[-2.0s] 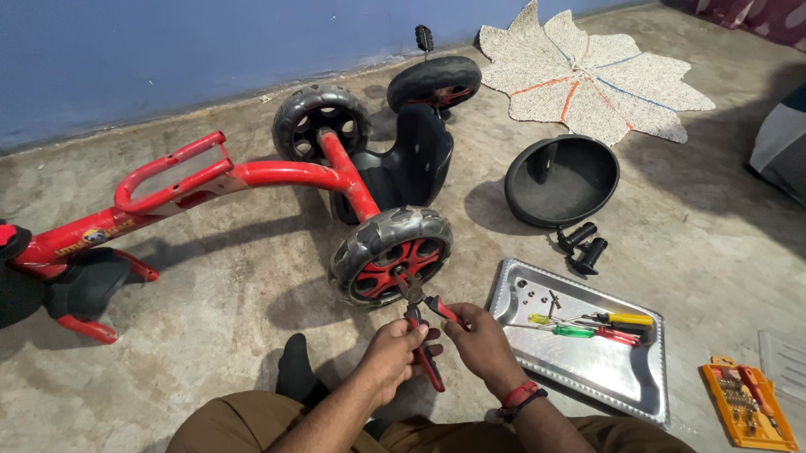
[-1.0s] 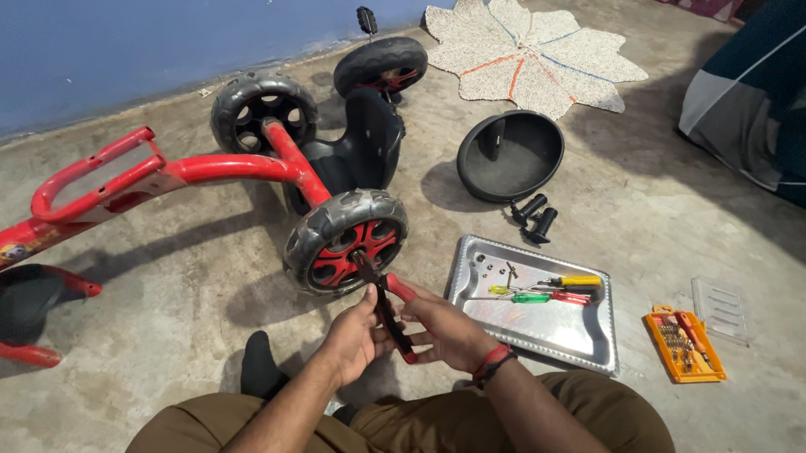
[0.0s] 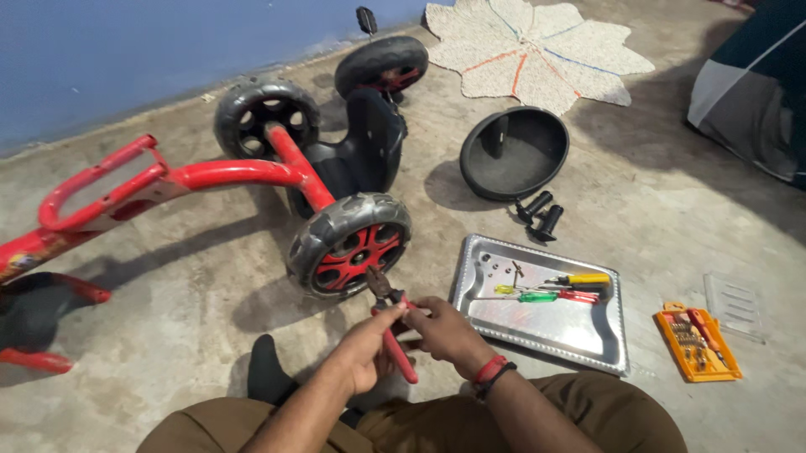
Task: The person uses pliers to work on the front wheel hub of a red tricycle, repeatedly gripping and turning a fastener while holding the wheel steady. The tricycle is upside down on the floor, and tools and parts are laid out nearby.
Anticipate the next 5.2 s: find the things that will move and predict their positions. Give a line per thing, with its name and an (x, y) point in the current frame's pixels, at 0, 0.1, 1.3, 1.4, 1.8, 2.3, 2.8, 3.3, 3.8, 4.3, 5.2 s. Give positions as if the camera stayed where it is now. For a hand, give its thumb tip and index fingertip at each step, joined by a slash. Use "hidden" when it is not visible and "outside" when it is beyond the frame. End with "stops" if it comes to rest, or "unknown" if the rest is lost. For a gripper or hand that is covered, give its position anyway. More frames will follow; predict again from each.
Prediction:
left hand: (396, 305)/(409, 316) (396, 310)/(408, 319) (385, 314)/(397, 315) (384, 316)/(395, 315) (383, 312)/(396, 313) (383, 306)/(396, 315) (380, 279)/(403, 299) (405, 277)/(411, 285) (401, 284)/(403, 286) (403, 279)/(410, 292) (404, 276)/(417, 292)
right hand: (402, 312)/(404, 308) (408, 313)/(406, 316) (402, 303)/(404, 298) (402, 302)/(404, 299) (400, 298)/(397, 298) (409, 293)/(392, 302) (387, 334)/(406, 300) (401, 325)/(406, 286) (425, 290)/(414, 323) (404, 304)/(408, 320) (423, 332)/(429, 275)

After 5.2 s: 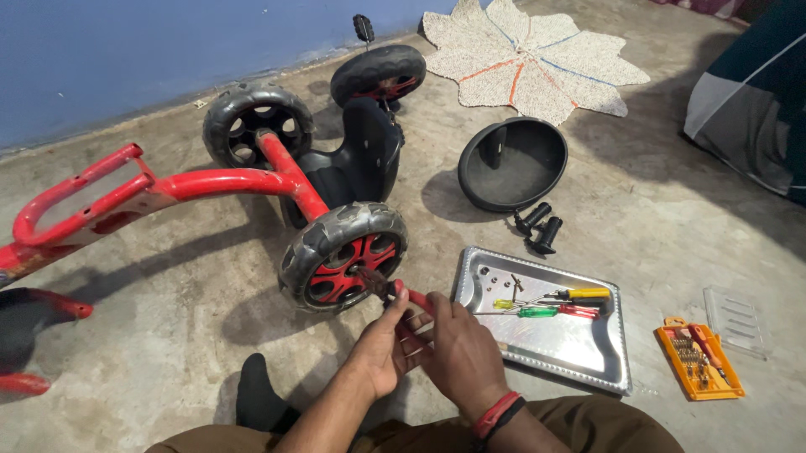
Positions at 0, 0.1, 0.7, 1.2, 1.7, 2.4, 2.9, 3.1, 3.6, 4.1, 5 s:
left hand: (402, 292)/(415, 309) (405, 290)/(416, 308) (406, 310)/(398, 336) (401, 303)/(400, 323) (395, 307)/(393, 327) (393, 304)/(386, 327) (393, 308)/(390, 325) (392, 308)/(389, 327) (396, 312)/(387, 331) (407, 301)/(404, 317) (392, 300)/(408, 307)
right hand: (422, 353)/(429, 293) (420, 340)/(422, 296) (422, 322)/(437, 334) (413, 333)/(428, 341) (409, 337)/(425, 348) (413, 325)/(427, 342) (406, 332)/(421, 347) (406, 332)/(418, 347) (408, 333)/(415, 345) (412, 324)/(421, 336) (391, 355)/(415, 317)

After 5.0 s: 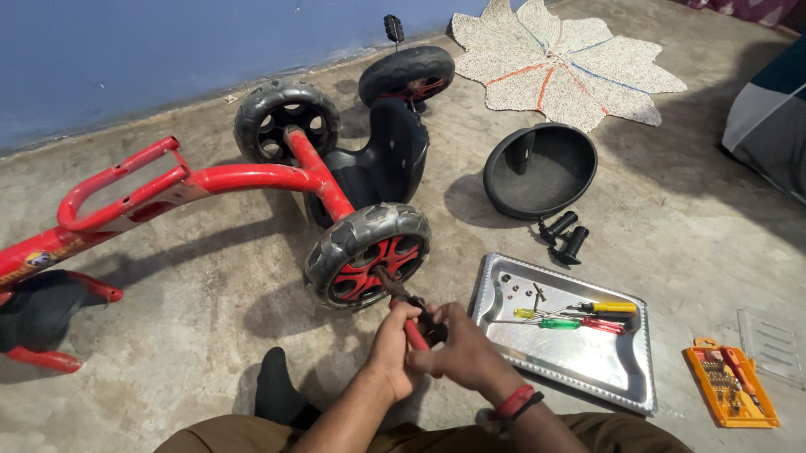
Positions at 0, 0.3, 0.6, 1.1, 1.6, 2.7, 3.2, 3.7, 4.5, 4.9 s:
left hand: (414, 302)/(430, 310) (412, 300)/(420, 306) (415, 314)/(423, 313) (406, 316)/(412, 313) (404, 313)/(407, 309) (410, 294)/(422, 311) (421, 296)/(427, 313) (420, 287)/(429, 300) (416, 312)/(417, 319) (416, 316)/(418, 324)
right hand: (412, 358)/(436, 321) (433, 346)/(437, 312) (431, 328)/(445, 314) (430, 319)/(434, 315) (429, 316)/(433, 312) (427, 317)/(412, 326) (419, 352)/(439, 307) (418, 345)/(435, 303) (446, 317)/(456, 314) (426, 332)/(435, 330)

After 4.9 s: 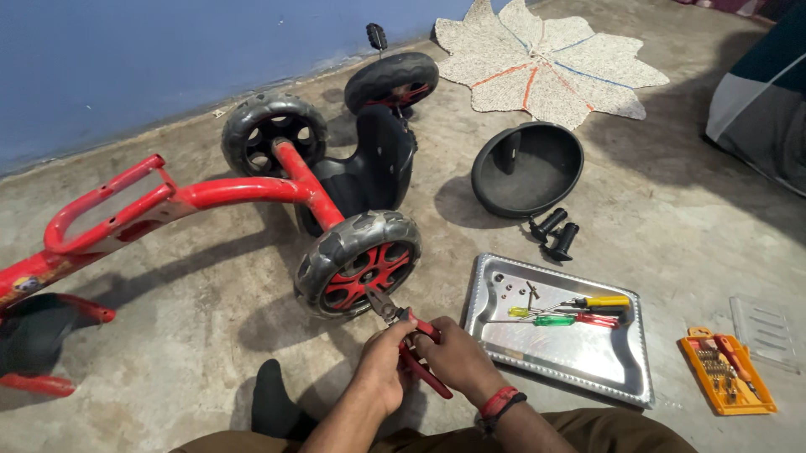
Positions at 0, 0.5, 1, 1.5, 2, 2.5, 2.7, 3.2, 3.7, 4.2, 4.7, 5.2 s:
right hand: (420, 337)/(429, 334) (428, 328)/(437, 320) (433, 319)/(442, 312) (430, 321)/(436, 313) (426, 326)/(432, 314) (427, 328)/(428, 317) (424, 335)/(422, 321) (405, 349)/(422, 330) (413, 366)/(433, 319) (407, 348)/(423, 344) (429, 320)/(432, 331) (421, 316)/(425, 325)

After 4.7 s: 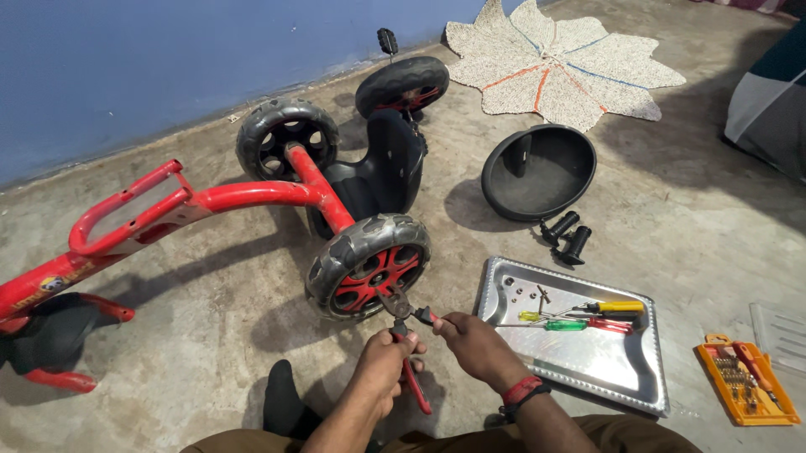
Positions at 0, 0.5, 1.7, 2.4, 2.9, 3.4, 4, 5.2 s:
left hand: (414, 336)/(415, 340) (410, 326)/(413, 330) (412, 308)/(412, 324) (418, 305)/(419, 334) (422, 308)/(433, 316) (410, 317)/(418, 324) (406, 319)/(410, 319) (401, 321)/(405, 322)
right hand: (437, 322)/(440, 334) (430, 319)/(433, 328) (428, 324)/(424, 324) (429, 346)/(407, 350) (424, 357)/(449, 302) (424, 336)/(441, 326) (441, 330)/(446, 323) (438, 335)/(444, 325)

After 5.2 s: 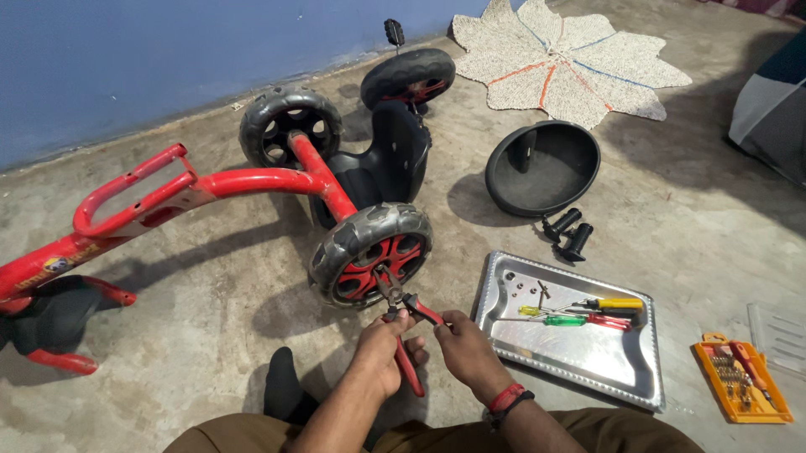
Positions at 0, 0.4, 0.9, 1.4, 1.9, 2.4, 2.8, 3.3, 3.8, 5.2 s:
left hand: (402, 311)/(406, 312) (404, 308)/(407, 309) (404, 301)/(416, 304) (429, 299)/(432, 309) (424, 305)/(432, 309) (421, 295)/(430, 301) (410, 296)/(422, 299) (399, 290)/(406, 306) (397, 289)/(415, 306) (423, 288)/(421, 306)
right hand: (439, 325)/(445, 316) (440, 323)/(446, 314) (417, 375)/(446, 302) (432, 343)/(441, 302) (436, 319)/(430, 337) (418, 349)/(445, 317) (431, 328)/(457, 299) (434, 309)/(422, 327) (423, 319)/(409, 333) (422, 349)/(431, 289)

